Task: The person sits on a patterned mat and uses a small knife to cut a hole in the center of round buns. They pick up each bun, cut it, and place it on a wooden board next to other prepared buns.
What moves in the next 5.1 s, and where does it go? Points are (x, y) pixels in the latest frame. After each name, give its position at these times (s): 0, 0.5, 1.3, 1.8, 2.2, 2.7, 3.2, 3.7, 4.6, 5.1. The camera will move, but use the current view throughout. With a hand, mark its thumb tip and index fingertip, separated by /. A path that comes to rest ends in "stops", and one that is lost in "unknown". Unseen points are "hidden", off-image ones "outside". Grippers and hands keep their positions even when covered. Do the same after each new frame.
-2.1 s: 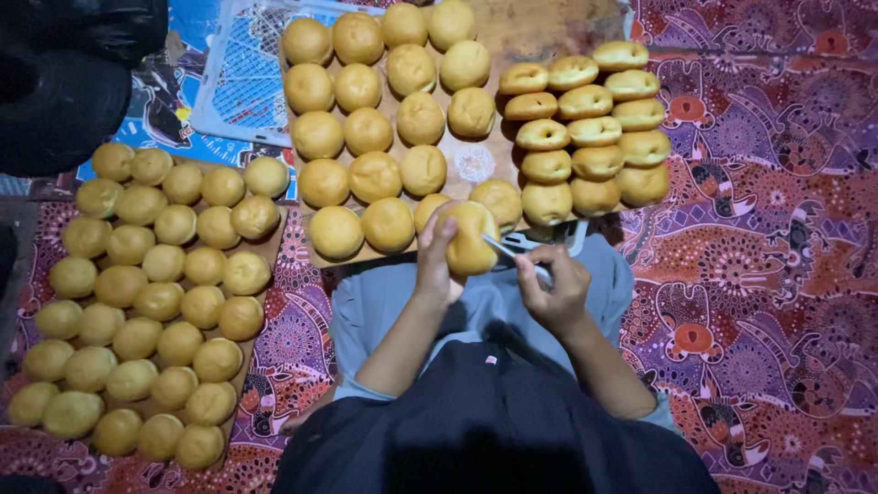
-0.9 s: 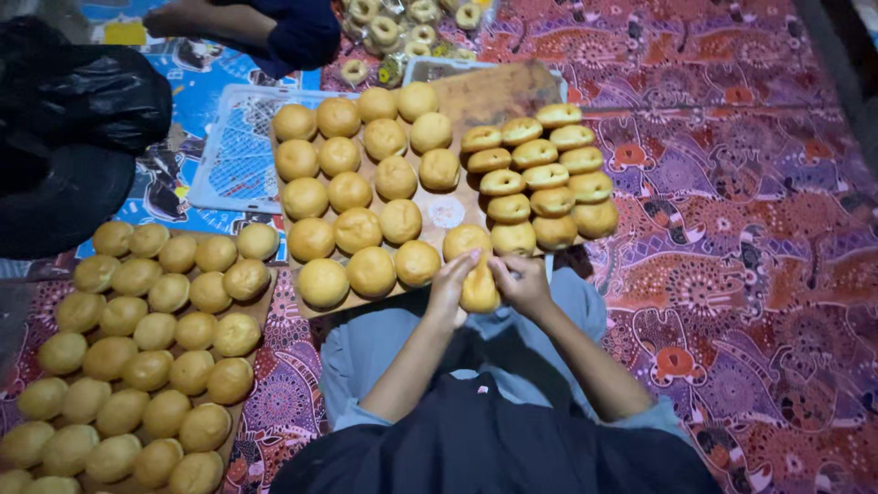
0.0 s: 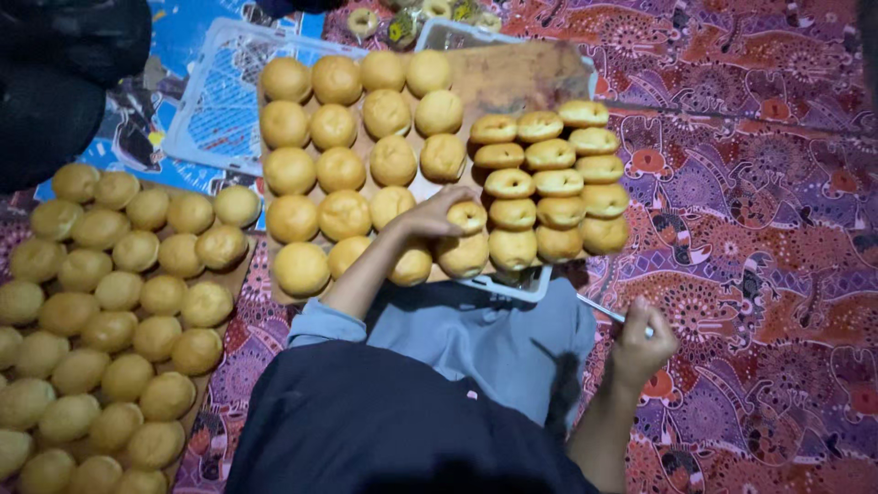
small knife: (612, 314) (613, 304) (465, 333) (476, 334) hidden hidden hidden (540, 303) (588, 308) (540, 298)
round golden bun: (443, 158) (444, 130) (417, 314) (434, 333) (451, 313) (464, 297) (453, 292) (460, 186) (448, 177) (448, 177)
round golden bun: (439, 114) (439, 114) (439, 114) (439, 114) (439, 114) (439, 114) (439, 114) (439, 114) (427, 101) (379, 170)
left hand: (469, 234)/(480, 202) (442, 132)/(420, 110) (406, 289)/(421, 267) (439, 302)/(449, 279) (464, 285)/(472, 267) (469, 271)/(475, 261) (479, 315)/(458, 261) (444, 200)/(480, 172) (441, 124)/(407, 100) (357, 175)/(354, 147)
right hand: (641, 301)/(626, 320) (637, 292)/(622, 302) (479, 330)/(486, 335) (468, 323)/(473, 333) (490, 295)/(492, 306) (493, 276)/(496, 284) (487, 273)/(490, 287) (567, 288)/(552, 299) (614, 298)/(597, 308) (559, 289)/(551, 292)

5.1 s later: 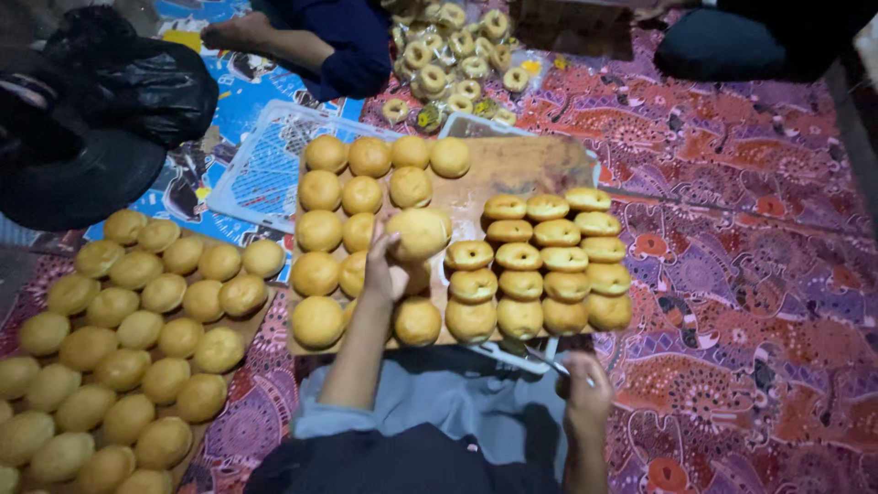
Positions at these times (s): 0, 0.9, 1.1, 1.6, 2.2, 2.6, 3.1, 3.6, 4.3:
small knife: (556, 365) hidden hidden hidden hidden hidden (578, 343) (651, 401) (646, 404)
round golden bun: (416, 235) (469, 360) (468, 366) (492, 376) (481, 360) (480, 364) (484, 291) (480, 223) (481, 220)
left hand: (396, 237)/(396, 214) (470, 331)/(474, 318) (477, 333)/(482, 327) (499, 338)/(507, 336) (472, 333)/(481, 326) (473, 338)/(483, 332) (468, 317)/(487, 266) (467, 239)/(490, 215) (464, 240)/(486, 204)
right hand: (574, 357)/(566, 360) (489, 346)/(496, 357) (495, 353)/(501, 364) (523, 354)/(521, 365) (500, 330)/(506, 345) (501, 336)/(507, 352) (602, 329)/(599, 329) (673, 387)/(663, 391) (669, 395)/(655, 406)

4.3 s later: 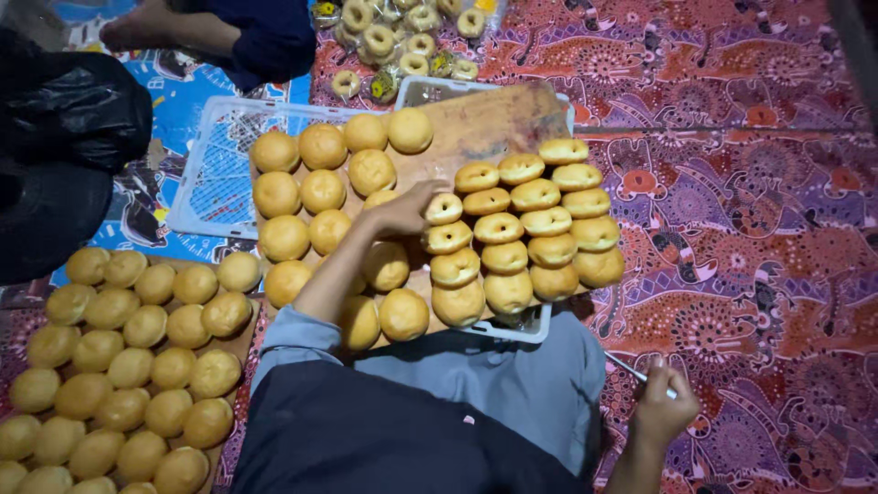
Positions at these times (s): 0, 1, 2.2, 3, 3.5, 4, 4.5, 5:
small knife: (638, 375) (478, 331) hidden hidden (625, 326) (661, 356) (647, 366) (626, 392)
round golden bun: (409, 130) (416, 313) (441, 369) (444, 357) (427, 220) (431, 174) (431, 183) (431, 183)
left hand: (430, 230)/(448, 187) (394, 300)/(400, 274) (432, 336)/(437, 320) (432, 326)/(443, 315) (430, 246)/(438, 197) (417, 189)/(438, 161) (462, 227)/(419, 181) (400, 238)/(381, 219)
right hand: (660, 363)/(647, 376) (485, 337)/(491, 331) (458, 335)/(467, 346) (454, 327)/(463, 340) (651, 313)/(640, 318) (686, 347)/(675, 356) (671, 355)/(663, 362) (646, 383)/(641, 383)

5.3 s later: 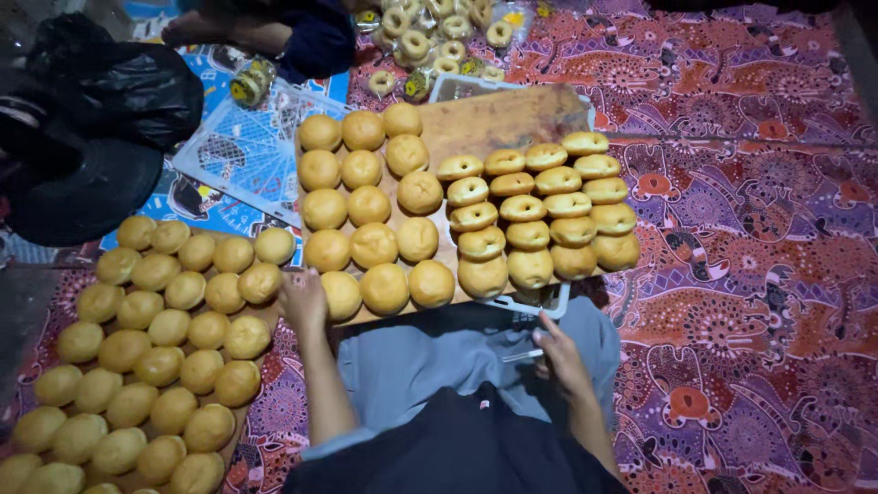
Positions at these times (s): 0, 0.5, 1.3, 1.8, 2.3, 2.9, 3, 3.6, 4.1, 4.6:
small knife: (527, 355) (533, 283) (554, 336) (487, 335) hidden hidden hidden (635, 340) (504, 296) (485, 320)
round golden bun: (431, 284) (431, 284) (499, 301) (466, 325) (478, 328) (481, 319) (477, 307) (482, 268) stops
round golden bun: (417, 239) (417, 239) (417, 239) (417, 239) (417, 239) (417, 239) (417, 239) (459, 230) (446, 279) (453, 319)
left hand: (316, 273)/(297, 269) (366, 304)/(344, 295) (509, 303)/(493, 272) (462, 302)/(469, 290) (468, 306)/(479, 298) (475, 302)/(478, 291) (498, 317)/(487, 285) (473, 233)/(450, 206) (430, 266)/(430, 247) (457, 301)/(468, 285)
right hand: (538, 335)/(541, 314) (542, 269)/(551, 279) (566, 334)/(559, 335) (489, 324)/(498, 334) (502, 311)/(503, 319) (492, 297)/(500, 309) (496, 286)/(502, 297) (659, 325)/(645, 335) (510, 294)/(514, 296) (482, 304)/(487, 313)

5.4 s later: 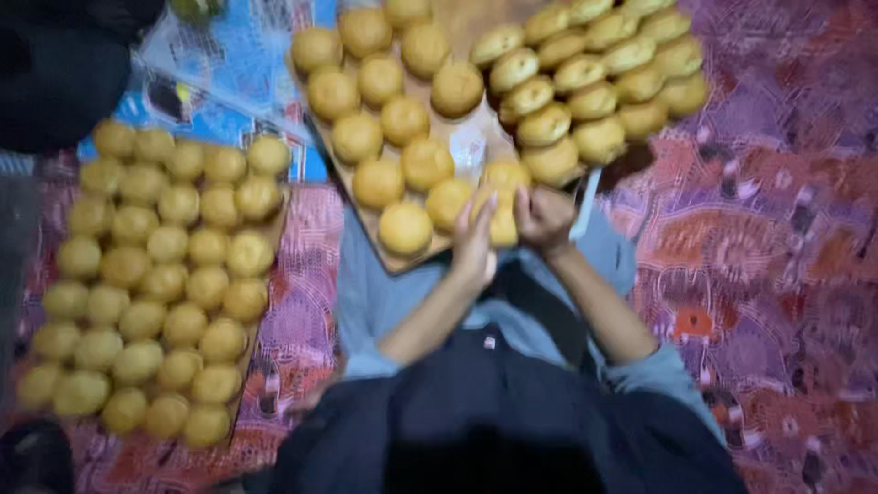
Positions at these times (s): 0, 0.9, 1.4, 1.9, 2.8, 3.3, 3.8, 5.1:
small knife: hidden (639, 228) (604, 230) (507, 230) hidden hidden (523, 267) (537, 260)
round golden bun: (499, 220) (505, 177) stops
round golden bun: (457, 88) (457, 88) (486, 98) (471, 217) (490, 231) (490, 226) (503, 130) (485, 147)
round golden bun: (425, 49) (425, 49) (425, 49) (425, 49) (425, 49) (425, 49) (425, 49) (446, 116)
left hand: (489, 200)/(493, 185) (499, 198)/(518, 165) (485, 112)/(464, 86) (454, 206)/(463, 191) (477, 211)/(483, 204) (501, 223)/(490, 197) (490, 158)/(503, 118) (456, 118)/(425, 96)
right hand: (516, 197)/(525, 215) (669, 208)/(655, 224) (621, 225)/(615, 231) (516, 227)/(522, 231) (504, 207)/(517, 223) (507, 196)/(516, 214) (528, 246)/(529, 250) (546, 249)/(544, 251)

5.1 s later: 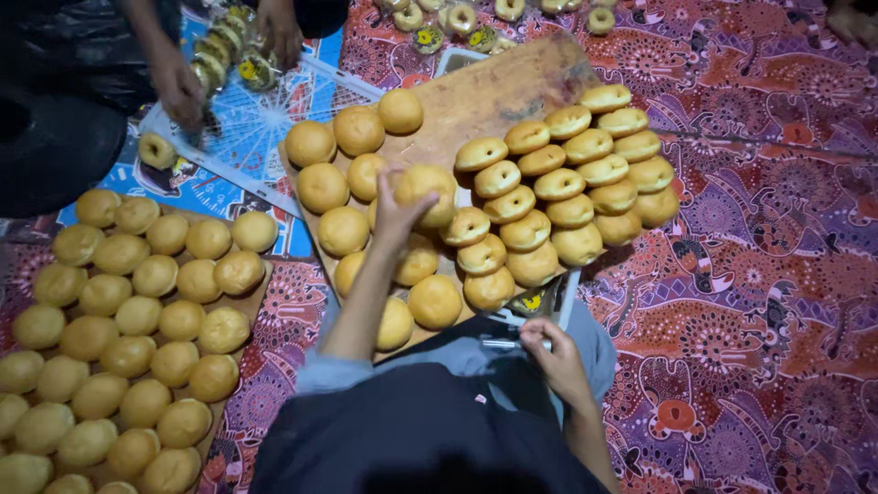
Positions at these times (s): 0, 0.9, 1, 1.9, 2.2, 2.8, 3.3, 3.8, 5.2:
small knife: (516, 344) (470, 357) (479, 319) (470, 285) (503, 350) hidden hidden hidden (627, 330)
round golden bun: (425, 196) (343, 304) (389, 303) (442, 323) (431, 310) (445, 328) (465, 317) (456, 318) (446, 207)
left hand: (435, 199)/(406, 174) (314, 318)/(316, 298) (358, 318)/(354, 292) (418, 351)/(414, 307) (404, 323)/(410, 296) (436, 334)/(441, 311) (456, 312)/(466, 294) (450, 298)/(461, 288) (435, 198)/(449, 169)
right hand: (525, 335)/(523, 334) (483, 354)/(482, 350) (483, 337)/(477, 325) (469, 315)/(466, 299) (522, 341)/(520, 339) (465, 346)/(475, 358) (493, 313)/(490, 322) (476, 308)/(478, 318) (650, 320)/(636, 330)

